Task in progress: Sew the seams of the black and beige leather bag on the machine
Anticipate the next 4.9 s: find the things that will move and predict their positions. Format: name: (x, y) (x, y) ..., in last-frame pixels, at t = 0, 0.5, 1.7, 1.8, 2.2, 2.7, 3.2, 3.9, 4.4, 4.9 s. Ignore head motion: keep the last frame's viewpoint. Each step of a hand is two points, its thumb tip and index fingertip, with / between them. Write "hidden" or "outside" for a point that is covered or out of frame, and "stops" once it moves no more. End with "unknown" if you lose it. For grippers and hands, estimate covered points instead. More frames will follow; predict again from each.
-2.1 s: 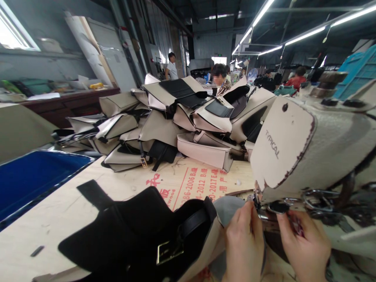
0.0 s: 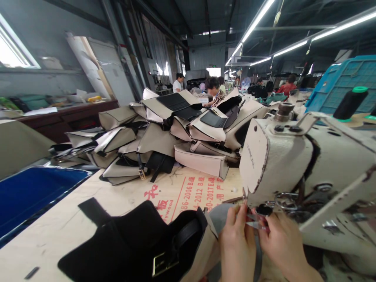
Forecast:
pink thread snips: (258, 226) outside (282, 228) (292, 239) (288, 251) (285, 237) stops
left hand: (243, 224)/(248, 205) (279, 281)/(288, 276) (262, 259)/(272, 236) (251, 258)/(253, 232) (264, 233)/(263, 235) (262, 225)/(256, 217) (260, 229)/(256, 219) (263, 227)/(258, 218) (263, 226)/(260, 219) (262, 227)/(261, 220)
right hand: (263, 219)/(262, 217) outside/(279, 268) (268, 218)/(260, 223) (273, 226)/(267, 232) (267, 244)/(261, 248) (267, 224)/(264, 226) (266, 227)/(261, 227) stops

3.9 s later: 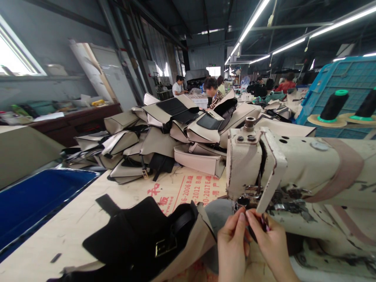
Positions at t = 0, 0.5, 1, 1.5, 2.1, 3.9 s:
pink thread snips: (264, 223) (264, 225) (264, 226) (265, 225) (257, 219) (253, 258)
left hand: (245, 217)/(245, 210) (245, 216)/(247, 211) (245, 217)/(247, 212) (246, 217)/(248, 212) (238, 217)/(238, 216) (224, 232)/(232, 235)
right hand: (250, 216)/(247, 218) (250, 216)/(248, 218) (250, 218)/(249, 218) (250, 217)/(249, 219) (244, 210)/(247, 213) (248, 257)/(248, 248)

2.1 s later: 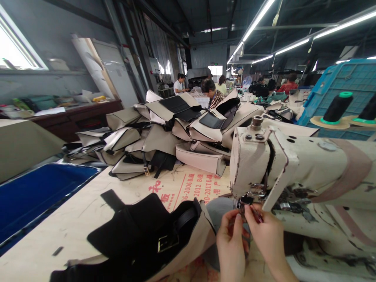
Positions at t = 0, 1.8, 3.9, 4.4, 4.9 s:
black and beige leather bag with gold buckle: (154, 238) (154, 238) hidden outside outside
pink thread snips: (258, 217) (254, 255) (309, 212) (315, 217) (315, 217)
left hand: (240, 215)/(239, 214) (226, 229)/(233, 232) unknown
right hand: (246, 208)/(248, 211) (250, 254)/(249, 245) (296, 237)/(298, 220) outside/(185, 250) (238, 277)/(224, 251)

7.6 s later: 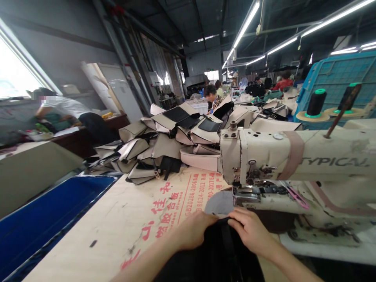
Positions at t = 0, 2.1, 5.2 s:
black and beige leather bag with gold buckle: (219, 252) (197, 200) (199, 197)
left hand: (205, 231)/(224, 223) (232, 196)/(230, 196) (227, 190)/(228, 196)
right hand: (231, 220)/(229, 225) (231, 202)/(230, 198) (284, 217)/(281, 211)

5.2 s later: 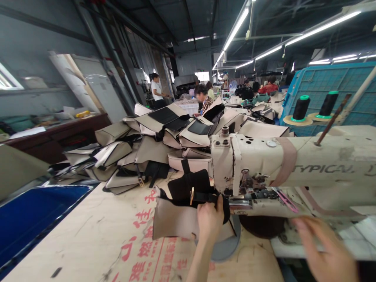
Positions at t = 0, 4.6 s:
black and beige leather bag with gold buckle: (188, 208) (157, 211)
left hand: (219, 198)/(219, 205) (194, 209)/(185, 201)
right hand: (277, 226)/(274, 218) (231, 225)/(238, 197)

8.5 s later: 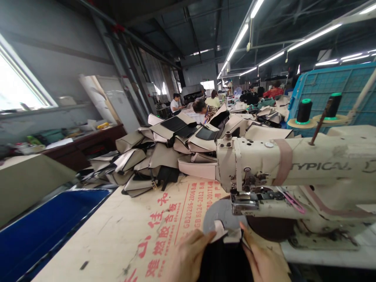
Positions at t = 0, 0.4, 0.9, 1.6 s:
black and beige leather bag with gold buckle: (224, 255) (228, 252) (231, 245) (243, 257)
left hand: (207, 248)/(218, 238) (217, 233)/(228, 226) (224, 227)/(230, 224) (228, 234)/(234, 235)
right hand: (249, 250)/(240, 226) (246, 236)/(241, 221) (243, 230)/(238, 218) (243, 237)/(232, 235)

